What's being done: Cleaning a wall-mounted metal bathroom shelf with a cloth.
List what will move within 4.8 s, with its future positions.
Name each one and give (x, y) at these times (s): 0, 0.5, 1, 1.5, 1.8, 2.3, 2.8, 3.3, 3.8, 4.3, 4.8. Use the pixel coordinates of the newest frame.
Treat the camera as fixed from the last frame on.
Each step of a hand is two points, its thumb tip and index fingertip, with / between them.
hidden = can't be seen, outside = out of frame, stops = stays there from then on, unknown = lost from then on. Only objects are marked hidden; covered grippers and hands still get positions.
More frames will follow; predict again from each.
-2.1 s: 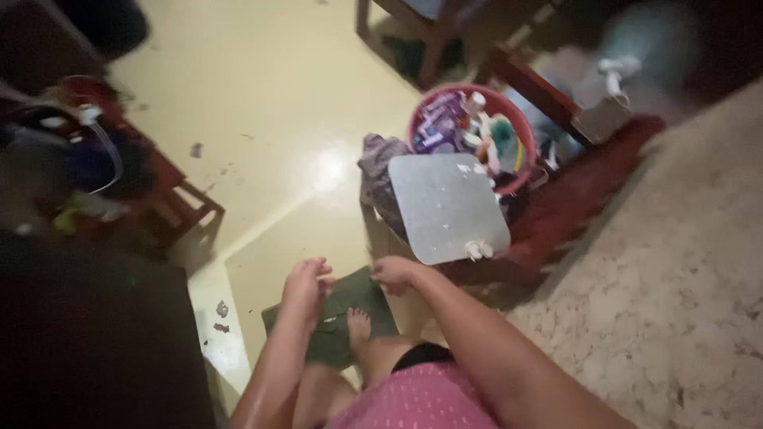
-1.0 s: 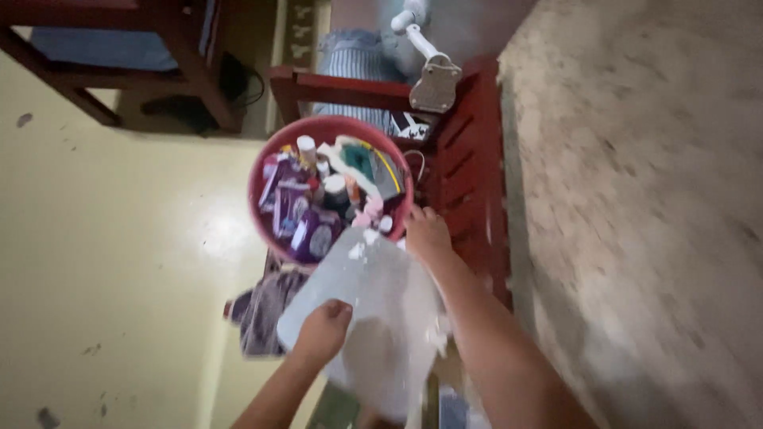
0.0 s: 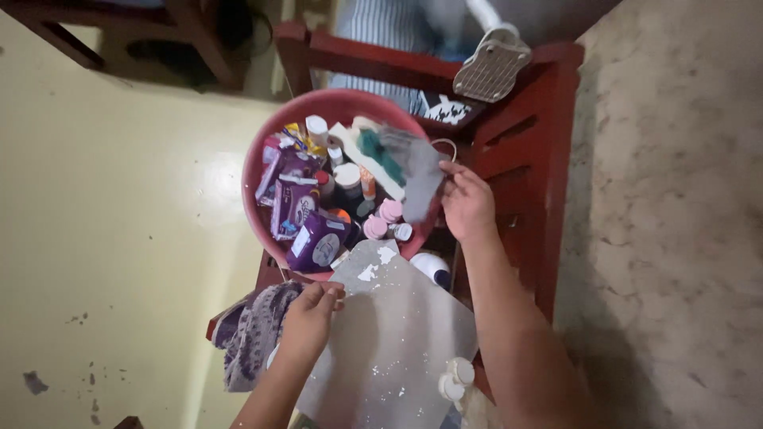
gray cleaning cloth: (417, 173) (478, 361) outside outside outside outside outside outside outside outside outside
left hand: (334, 289)/(342, 290) (399, 343)/(353, 283) outside outside outside outside outside outside outside outside outside
right hand: (459, 175)/(445, 165) (566, 350)/(501, 274) outside outside outside outside outside outside outside outside outside

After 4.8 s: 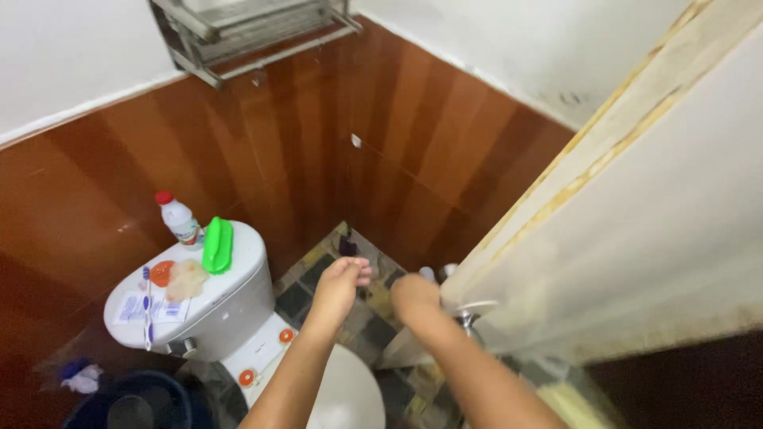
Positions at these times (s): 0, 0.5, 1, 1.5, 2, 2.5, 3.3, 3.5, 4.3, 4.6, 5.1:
gray cleaning cloth: (427, 276) (423, 265) (419, 251) (414, 234) (428, 126) outside outside outside outside outside outside
white door with metal knob: (620, 244) (692, 380) outside (645, 357) hidden hidden hidden hidden hidden hidden hidden
left hand: (356, 262)/(367, 264) (371, 324)/(381, 329) (412, 344)/(420, 352) (348, 231)/(361, 237) (332, 109)/(347, 114) outside outside outside outside outside outside
right hand: (403, 298)/(405, 294) (449, 368)/(451, 370) outside (431, 210)/(417, 207) (455, 91)/(431, 99) outside outside outside outside outside outside

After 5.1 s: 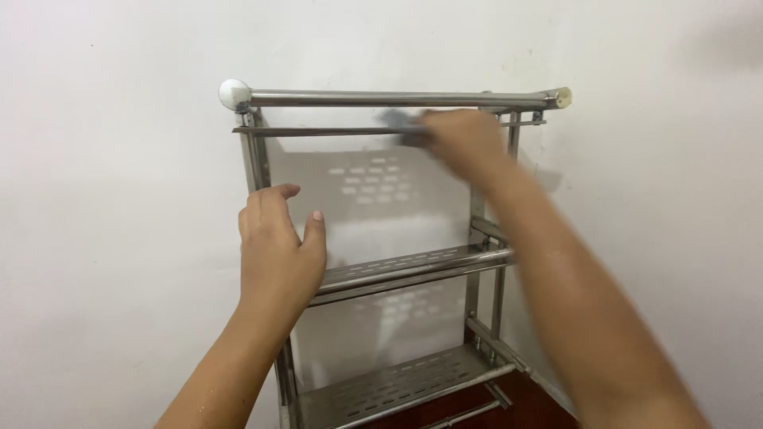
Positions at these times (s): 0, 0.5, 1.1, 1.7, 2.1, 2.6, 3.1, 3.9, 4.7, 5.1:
gray cleaning cloth: (408, 126) (272, 138) (483, 131) (310, 130) (468, 139) (334, 145) (533, 123) (349, 96) (396, 118) (372, 104)
left hand: (316, 217)/(296, 194) (302, 235)/(282, 215) (312, 229)/(290, 210) (297, 227)/(285, 214) (306, 224)/(288, 212) (309, 217)/(282, 200) (329, 210)/(283, 181) (347, 192)/(327, 170) (328, 181)/(321, 166) (320, 180)/(313, 165)
right hand: (415, 138)/(418, 135) (273, 157)/(292, 142) (490, 140)/(489, 135) (302, 151)/(260, 145) (455, 147)/(456, 145) (307, 136)/(296, 126) (488, 152)/(477, 143) (263, 64)/(287, 84) (360, 107)/(373, 112) (296, 58)/(323, 104)

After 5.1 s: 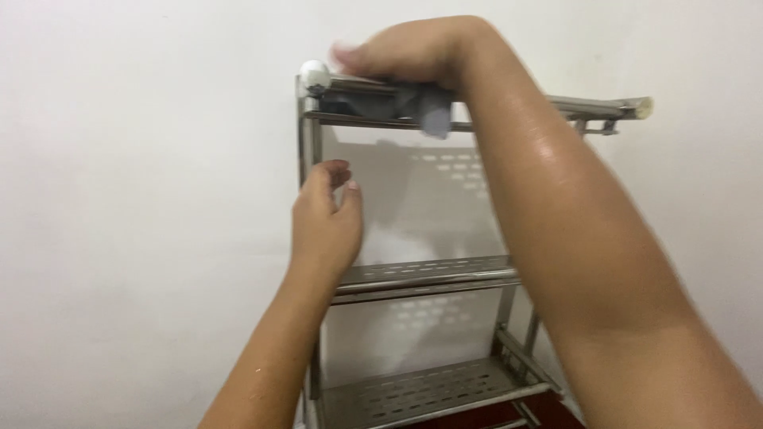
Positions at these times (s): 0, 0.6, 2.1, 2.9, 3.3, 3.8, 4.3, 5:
gray cleaning cloth: (411, 107) (572, 125) (343, 140) (310, 207) (304, 171) (318, 238) (325, 76) (321, 66)
left hand: (349, 184)/(343, 167) (353, 186)/(341, 174) (235, 255)/(237, 245) (225, 280)/(231, 268) (236, 298)/(239, 286) (276, 286)/(277, 275) (237, 231)/(243, 219) (189, 289)/(198, 277)
right hand: (337, 54)/(359, 103) (537, 108)/(549, 120) (329, 149)/(335, 141) (318, 168)/(304, 170) (303, 143)/(298, 148) (342, 235)/(329, 227) (256, 60)/(256, 33) (263, 127)/(267, 107)

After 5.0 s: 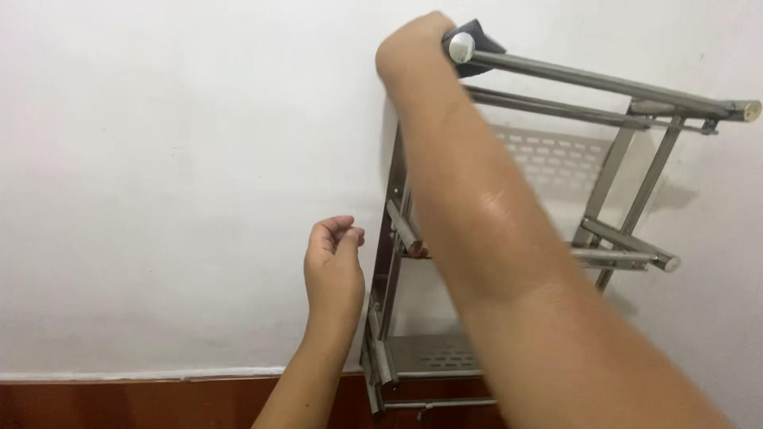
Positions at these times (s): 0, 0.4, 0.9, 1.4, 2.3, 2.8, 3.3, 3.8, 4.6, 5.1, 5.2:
gray cleaning cloth: (475, 50) (410, 97) (428, 85) (664, 77) (754, 70) (732, 112) (697, 182) (670, 218) (637, 229) (636, 219) (649, 209)
left hand: (354, 231)/(355, 223) (353, 247)/(354, 239) (372, 214)/(371, 207) (564, 146)/(574, 81) (653, 171)/(660, 116) (631, 192)/(615, 151) (638, 201)/(624, 163) (637, 211)/(629, 172) (632, 222)/(617, 189) stops
right hand: (410, 101)/(413, 83) (410, 159)/(404, 138) (405, 130)/(404, 128) (622, 90)/(619, 69) (742, 58)/(712, 73) outside/(723, 97) (696, 184)/(694, 178) (669, 217)/(649, 213) (652, 240)/(638, 222) (633, 224)/(635, 219) (676, 211)/(665, 205)

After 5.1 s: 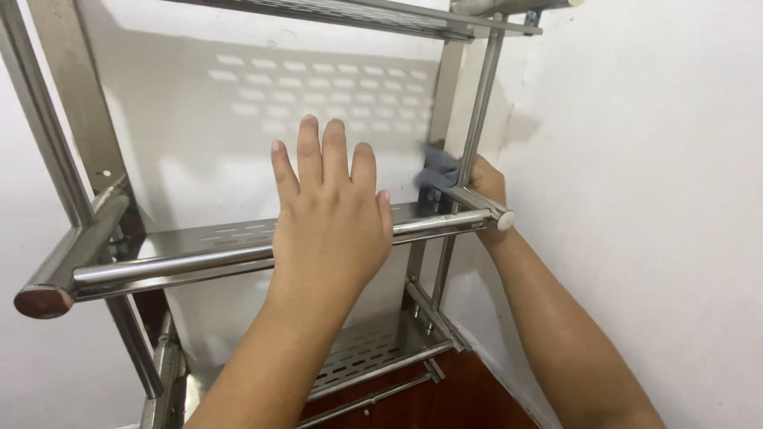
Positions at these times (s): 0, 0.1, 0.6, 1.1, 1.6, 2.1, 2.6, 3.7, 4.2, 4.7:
gray cleaning cloth: (439, 172) (454, 158) (439, 151) (446, 145) (435, 224) (309, 245) (308, 252) (302, 250) (455, 230) (139, 233)
left hand: (383, 194)/(358, 151) (383, 196)/(357, 152) (386, 197)/(362, 153) (384, 193)/(359, 159) (386, 198)/(360, 170) (224, 177)/(228, 146) outside (17, 351)/(24, 326) (193, 345)/(194, 319) (13, 404)/(17, 371)
right hand: (435, 179)/(438, 172) (479, 157)/(468, 151) (453, 170)/(443, 155) (473, 143)/(463, 136) (454, 211)/(451, 210) (324, 244)/(330, 232) (312, 261)/(319, 235) (312, 229)/(311, 231) (466, 209)/(467, 218) (152, 206)/(154, 190)

